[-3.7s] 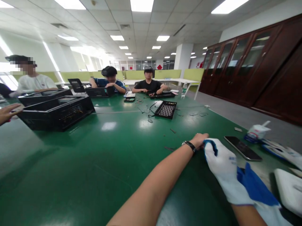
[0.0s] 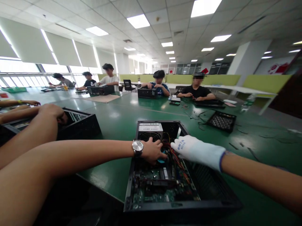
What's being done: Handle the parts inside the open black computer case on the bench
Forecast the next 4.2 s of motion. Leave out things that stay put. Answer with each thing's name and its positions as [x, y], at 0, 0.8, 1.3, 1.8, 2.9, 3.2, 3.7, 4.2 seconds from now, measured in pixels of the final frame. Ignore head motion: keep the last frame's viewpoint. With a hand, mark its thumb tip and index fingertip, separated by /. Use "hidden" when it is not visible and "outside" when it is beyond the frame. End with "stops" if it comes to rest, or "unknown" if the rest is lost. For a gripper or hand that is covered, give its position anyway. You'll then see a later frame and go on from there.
open black computer case with teal fan: [170, 173] [170, 173] [170, 173] [152, 143] [76, 127] stops
open black computer case with black fan: [148, 93] [148, 93] [148, 93] [148, 93] [148, 93] [148, 93] [168, 110] [169, 138]
teal CPU cooler fan: [161, 157] [162, 152] [138, 107] stops
left hand: [156, 165]/[164, 159] [148, 154]/[153, 155] [169, 184]/[171, 163] [143, 158]/[153, 146] [154, 147]/[162, 142] [165, 121]/[167, 116] [167, 115]/[160, 116] [169, 136]/[166, 136]
right hand: [180, 155]/[175, 150] [167, 153]/[164, 153] unknown

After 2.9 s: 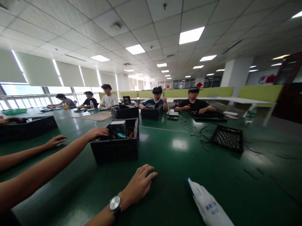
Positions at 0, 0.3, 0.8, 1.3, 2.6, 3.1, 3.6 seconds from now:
open black computer case with black fan: [152, 112] [152, 112] [159, 135] [162, 186] [148, 178] [148, 178] [122, 137]
black CPU cooler fan: hidden hidden hidden hidden [147, 163] [140, 166] hidden
left hand: [148, 182]/[158, 174] [161, 144]/[163, 137] [162, 137]/[154, 138] [164, 170]/[160, 168] [138, 174]/[155, 157] [166, 209]/[174, 179] [116, 149]/[128, 137]
right hand: [201, 204]/[191, 181] [193, 201]/[190, 189] [199, 177]/[190, 170] [167, 169]/[163, 167] unknown

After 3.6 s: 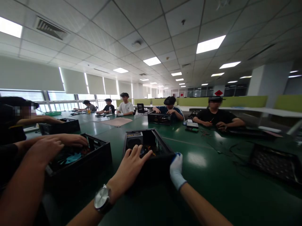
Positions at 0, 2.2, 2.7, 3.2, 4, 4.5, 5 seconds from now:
open black computer case with black fan: [146, 151] [88, 159] stops
open black computer case with wide drive cage: [159, 118] [159, 118] [168, 156] outside outside outside [174, 211]
right hand: [165, 156]/[164, 152] outside/[189, 223] outside [193, 199]/[182, 190] [157, 208]/[156, 199] unknown

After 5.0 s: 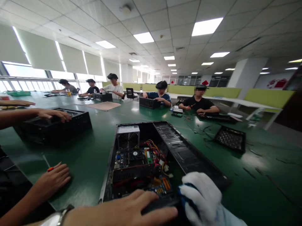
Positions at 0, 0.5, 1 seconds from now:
open black computer case with wide drive cage: [153, 166] [117, 133] [118, 134]
left hand: [132, 213]/[166, 199] [102, 138]/[107, 126] [152, 156]/[158, 150]
right hand: [188, 199]/[181, 191] [130, 136]/[130, 132] [166, 164]/[165, 159]

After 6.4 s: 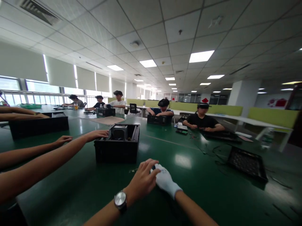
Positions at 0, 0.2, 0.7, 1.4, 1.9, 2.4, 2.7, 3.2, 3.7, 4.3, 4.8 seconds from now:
open black computer case with teal fan: [159, 119] [159, 119] [159, 119] [159, 119] [159, 119] [159, 119] [159, 119] [159, 119] [159, 119] [159, 119] [163, 143]
small green circuit board: [133, 171] [133, 171] [147, 170] hidden hidden hidden hidden hidden hidden hidden hidden
left hand: [153, 178]/[161, 172] [145, 181]/[152, 173] [146, 174]/[144, 172] [128, 152]/[136, 151] [163, 174]/[165, 176] [166, 195]/[171, 196] [161, 194]/[166, 198] [166, 197]/[171, 197] [167, 198]/[171, 198] [165, 192]/[168, 192] [166, 141]/[164, 136]
right hand: [156, 177]/[157, 169] [174, 189]/[175, 179] [180, 196]/[177, 186] [179, 200]/[179, 190] [180, 197]/[176, 189] [180, 194]/[178, 189] [180, 196]/[177, 190] [180, 195]/[176, 190] [179, 195]/[176, 188] [182, 198]/[179, 189] unknown

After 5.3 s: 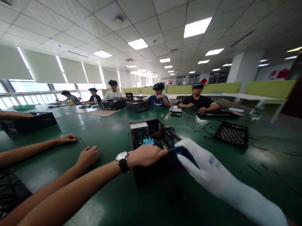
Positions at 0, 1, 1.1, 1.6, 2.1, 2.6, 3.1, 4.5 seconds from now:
open black computer case with teal fan: [155, 151] [156, 172] [156, 172] [156, 172] [107, 144] [77, 144] stops
teal CPU cooler fan: [147, 142] [141, 150] [141, 151] [71, 138] [71, 138] [71, 138] [71, 138] hidden
left hand: [164, 148]/[155, 154] [142, 162]/[149, 141] [143, 163]/[150, 143] [159, 214]/[169, 174] [105, 153]/[117, 142] [140, 169]/[147, 166] [149, 172]/[154, 170] [153, 179]/[158, 161]
right hand: [180, 158]/[174, 149] [148, 171]/[143, 169] [157, 171]/[152, 168] [196, 171]/[190, 160] [125, 137]/[125, 134] [179, 161]/[177, 155] [182, 175]/[179, 167] [166, 172]/[161, 164]

